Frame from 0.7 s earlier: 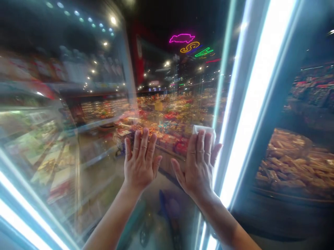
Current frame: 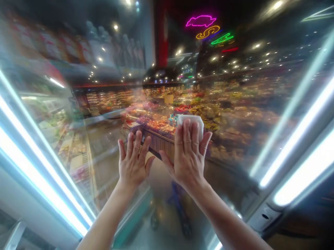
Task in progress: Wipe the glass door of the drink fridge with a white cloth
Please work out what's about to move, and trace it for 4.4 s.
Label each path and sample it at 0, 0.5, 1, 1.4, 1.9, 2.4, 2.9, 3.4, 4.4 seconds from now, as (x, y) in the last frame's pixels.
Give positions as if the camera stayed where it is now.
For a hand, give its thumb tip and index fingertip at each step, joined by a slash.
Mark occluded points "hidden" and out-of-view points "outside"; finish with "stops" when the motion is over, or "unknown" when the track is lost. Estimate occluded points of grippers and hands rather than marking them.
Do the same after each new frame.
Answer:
folded white cloth: (190, 126) (137, 144) (126, 115) (119, 73) (159, 72) outside outside outside (121, 7)
left hand: (153, 156)/(149, 138) (116, 153)/(105, 139) (107, 145)/(94, 128) (111, 113)/(92, 82) (140, 99)/(134, 61) (206, 75)/(228, 18) (232, 53)/outside (196, 47)/outside (108, 65)/(92, 10)
right hand: (161, 157)/(180, 136) (122, 161)/(125, 139) (118, 145)/(112, 119) (120, 122)/(105, 86) (148, 107)/(147, 62) (228, 83)/(281, 4) (271, 50)/outside (270, 8)/outside (128, 88)/(109, 22)

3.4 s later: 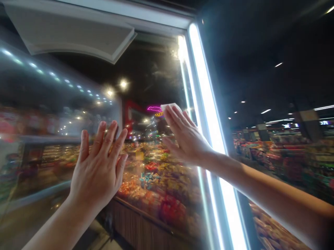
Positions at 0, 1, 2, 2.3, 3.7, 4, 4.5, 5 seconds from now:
folded white cloth: (171, 110) (74, 131) outside outside (65, 165) (77, 215) (142, 233) outside
left hand: (125, 157)/(128, 130) (49, 163)/(48, 134) outside outside (19, 229)/(8, 193) outside/(6, 233) outside outside
right hand: (160, 142)/(162, 112) (64, 185)/(63, 136) outside outside outside/(47, 180) outside/(57, 221) outside/(127, 247) outside

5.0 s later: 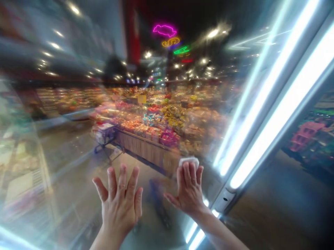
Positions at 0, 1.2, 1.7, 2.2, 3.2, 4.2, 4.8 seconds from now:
folded white cloth: (189, 164) (202, 185) (197, 217) (182, 192) (124, 230) (88, 231) (194, 210)
left hand: (139, 185)/(135, 168) (161, 209)/(166, 205) (174, 221)/(180, 218) (153, 228)/(156, 229) (108, 245)/(105, 249) outside (143, 230)/(145, 236)
right hand: (165, 186)/(180, 165) (183, 207)/(196, 198) (189, 225)/(198, 217) (174, 237)/(168, 213) outside/(122, 245) outside (178, 222)/(187, 213)

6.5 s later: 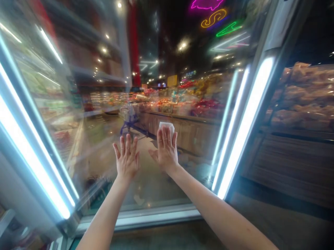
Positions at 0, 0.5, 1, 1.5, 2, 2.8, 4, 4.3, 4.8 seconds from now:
folded white cloth: (166, 128) (156, 157) (196, 142) (212, 147) (200, 156) (134, 152) (188, 153) (200, 160) (189, 162)
left hand: (138, 153)/(135, 140) (136, 158)/(134, 146) (170, 160)/(176, 146) (172, 162)/(179, 149) (151, 160)/(152, 147) (120, 164)/(114, 152) (161, 158)/(166, 144) (174, 169)/(184, 156) (160, 175)/(167, 162)
right hand: (149, 154)/(159, 136) (148, 166)/(150, 151) (179, 160)/(189, 146) (191, 163)/(207, 151) (179, 161)/(194, 149) (129, 169)/(127, 150) (187, 173)/(184, 157) (189, 175)/(198, 158) (189, 181)/(182, 171)

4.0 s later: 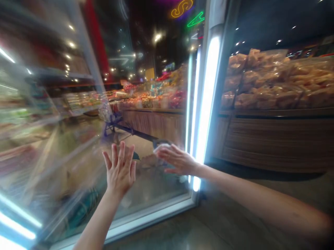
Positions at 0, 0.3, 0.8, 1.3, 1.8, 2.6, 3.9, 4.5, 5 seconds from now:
folded white cloth: (162, 149) (175, 154) (166, 157) (130, 172) (111, 182) (57, 140) (180, 62) (138, 79) (91, 83)
left hand: (134, 160)/(133, 146) (149, 169)/(155, 154) (137, 178)/(140, 163) (114, 188)/(114, 174) (89, 193)/(79, 182) (71, 186)/(45, 180) (138, 124)/(138, 98) (110, 120)/(102, 93) (82, 126)/(61, 100)
right hand: (164, 168)/(158, 154) (166, 171)/(171, 152) (169, 175)/(160, 168) (141, 184)/(126, 179) (123, 194)/(106, 186) (79, 185)/(57, 163) (159, 117)/(169, 79) (138, 117)/(132, 76) (105, 134)/(87, 97)

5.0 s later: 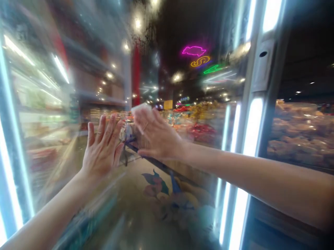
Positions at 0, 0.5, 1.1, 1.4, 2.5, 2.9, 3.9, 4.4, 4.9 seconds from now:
folded white cloth: (141, 112) (118, 128) (81, 151) (58, 131) (136, 163) (201, 161) (177, 186) (152, 175) (113, 186)
left hand: (122, 144)/(121, 123) (96, 151)/(87, 130) (69, 159)/(53, 139) (57, 165)/(35, 147) (111, 161)/(106, 141) (157, 177)/(161, 157) (140, 197)/(140, 178) (120, 208)/(115, 188) (90, 217)/(80, 198)
right hand: (139, 156)/(135, 122) (125, 161)/(108, 136) (96, 175)/(76, 150) (74, 171)/(55, 140) (149, 187)/(132, 160) (183, 188)/(193, 161) (170, 210)/(171, 186) (144, 208)/(145, 180) (114, 225)/(101, 206)

